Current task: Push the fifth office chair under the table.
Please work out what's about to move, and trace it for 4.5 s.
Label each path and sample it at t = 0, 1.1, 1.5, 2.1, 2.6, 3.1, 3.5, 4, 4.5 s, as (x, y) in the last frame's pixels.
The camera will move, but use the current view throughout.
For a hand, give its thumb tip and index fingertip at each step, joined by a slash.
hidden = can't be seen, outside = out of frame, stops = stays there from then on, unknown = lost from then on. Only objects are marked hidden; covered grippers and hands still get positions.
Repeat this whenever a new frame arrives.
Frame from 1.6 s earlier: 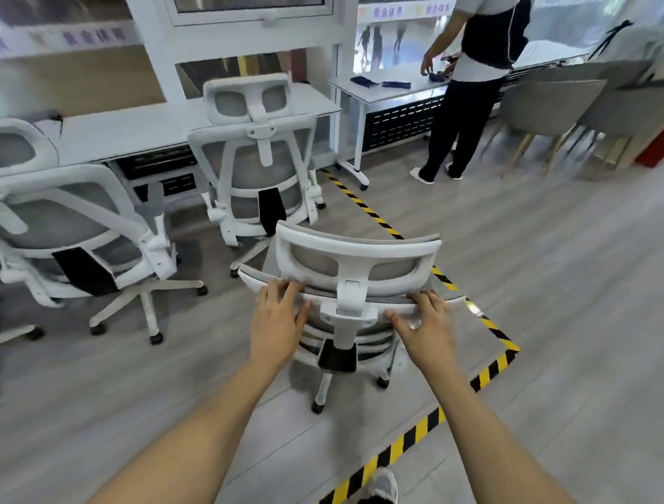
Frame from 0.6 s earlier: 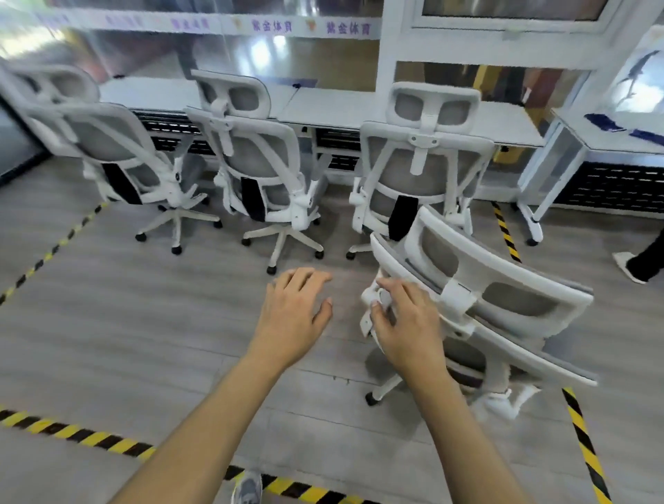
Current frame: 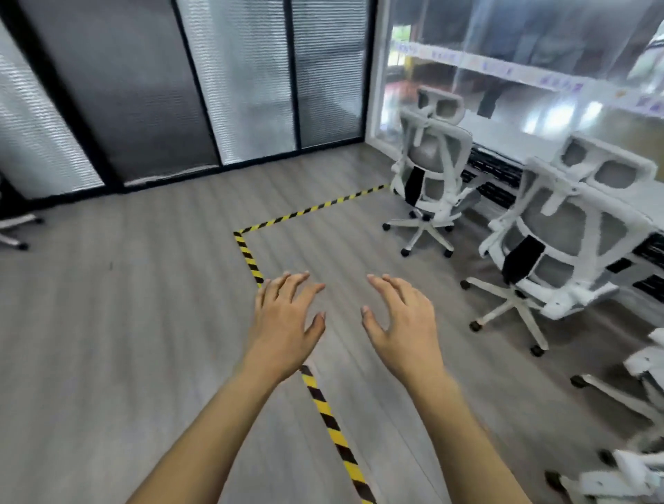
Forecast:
white mesh office chair: (12, 229) (12, 229) (12, 229) (12, 229) (12, 229) (12, 229) outside outside outside
left hand: (321, 310)/(319, 288) outside outside outside outside outside outside outside outside
right hand: (366, 308)/(372, 278) outside outside outside outside outside outside outside outside

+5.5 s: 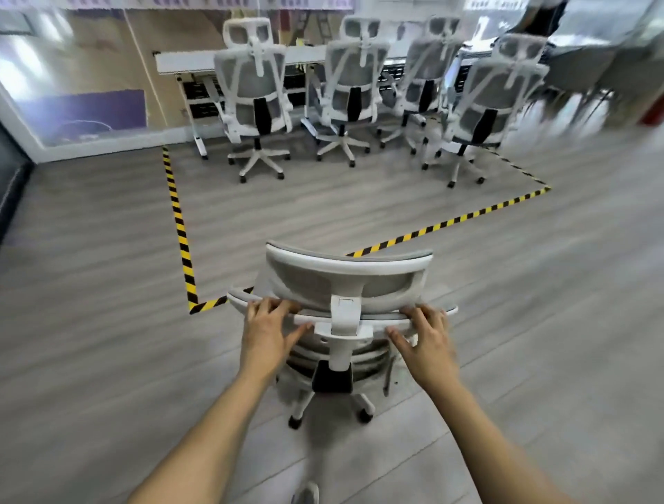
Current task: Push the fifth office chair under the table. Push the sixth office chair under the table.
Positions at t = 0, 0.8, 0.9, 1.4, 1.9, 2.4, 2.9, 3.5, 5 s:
white mesh office chair: (340, 333) (403, 199) (406, 185) (408, 148) (405, 123) (404, 120) (398, 121) (398, 121) hidden
left hand: (313, 317)/(301, 306) (403, 140)/(398, 136) (407, 130)/(402, 124) (411, 91)/(407, 89) (413, 70)/(409, 68) (410, 68)/(406, 66) (425, 68)/(421, 64) (432, 75)/(422, 80) outside
right hand: (391, 322)/(403, 310) (445, 146)/(451, 147) (445, 133)/(452, 134) (441, 94)/(446, 94) (439, 72)/(443, 72) (439, 68)/(440, 67) (440, 64)/(437, 61) (427, 73)/(419, 69) outside

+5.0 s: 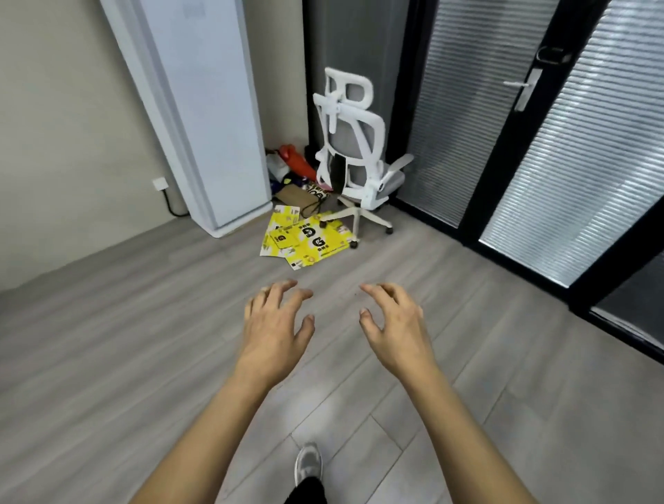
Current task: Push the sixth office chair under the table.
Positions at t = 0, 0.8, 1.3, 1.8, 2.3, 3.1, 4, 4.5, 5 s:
white mesh office chair: (355, 154) (355, 154) (355, 154) (349, 152) (348, 156) (360, 191) (423, 343) outside outside
left hand: (307, 306)/(308, 289) (311, 120)/(311, 120) (299, 95)/(301, 97) (319, 92)/(323, 91) (322, 99)/(323, 99) (343, 128)/(349, 126) (438, 275)/(456, 275) outside unknown
right hand: (361, 302)/(360, 278) (339, 124)/(340, 114) (332, 100)/(335, 93) (345, 104)/(352, 104) (340, 106)/(349, 112) (336, 142)/(341, 150) (398, 302)/(394, 333) outside unknown

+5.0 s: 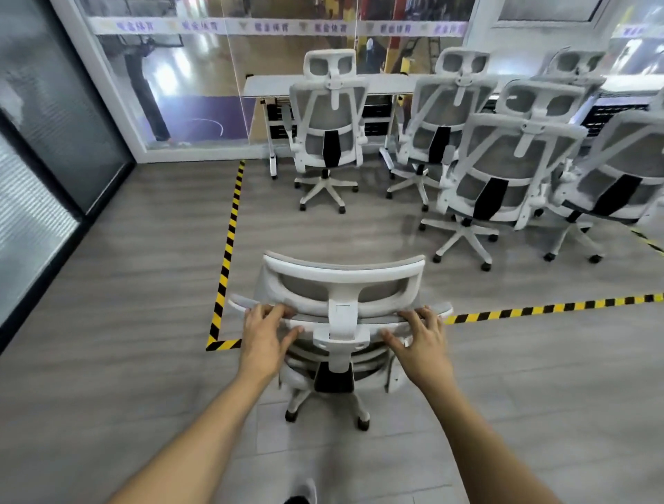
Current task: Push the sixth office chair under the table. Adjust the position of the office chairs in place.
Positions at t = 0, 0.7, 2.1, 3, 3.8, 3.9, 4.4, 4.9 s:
white mesh office chair: (340, 333) (364, 185) (368, 243) stops
left hand: (303, 321)/(296, 310) (336, 184)/(337, 174) (257, 127)/(258, 120) (273, 78)/(275, 73) (302, 72)/(304, 73) (303, 75)/(305, 79) (294, 78)/(295, 82) (286, 79)/(288, 81)
right hand: (383, 321)/(397, 310) (392, 181)/(401, 178) (288, 127)/(293, 116) (303, 82)/(307, 73) (340, 71)/(343, 69) (343, 72)/(348, 74) (334, 77)/(340, 80) (329, 79)/(333, 79)

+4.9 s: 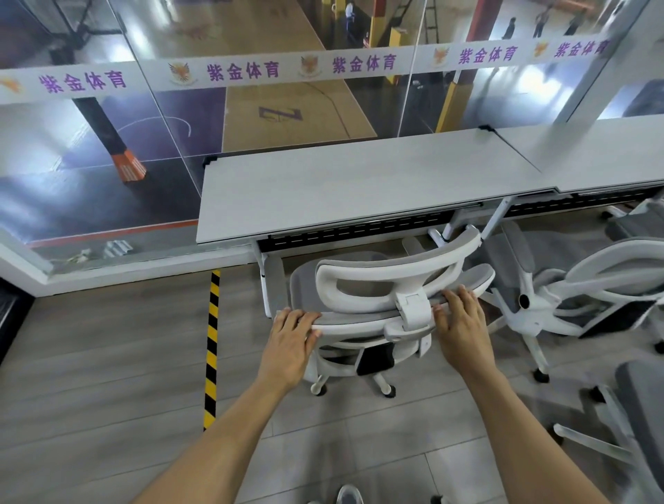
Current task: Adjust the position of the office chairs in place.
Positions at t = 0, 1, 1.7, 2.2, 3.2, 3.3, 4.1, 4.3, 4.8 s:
white mesh office chair: (379, 320) outside stops
white mesh office chair: (591, 286) (591, 286) (591, 286) (591, 286) (628, 284) (629, 282) (620, 276) (621, 277) (561, 278)
left hand: (317, 330)/(317, 316) (384, 338)/(390, 330) (652, 301)/(652, 290) outside outside outside outside outside outside
right hand: (442, 308)/(446, 294) (474, 319)/(483, 297) outside outside outside outside outside outside outside

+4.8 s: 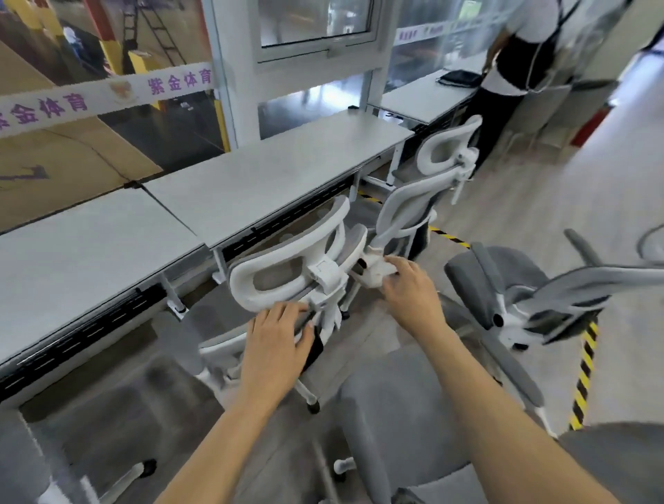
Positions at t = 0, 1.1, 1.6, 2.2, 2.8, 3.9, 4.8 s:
left hand: (307, 324)/(305, 313) outside outside outside outside (607, 149)/(597, 147) (486, 150)/(480, 148)
right hand: (389, 277)/(387, 258) outside outside outside outside (589, 136)/(580, 134) (489, 141)/(480, 141)

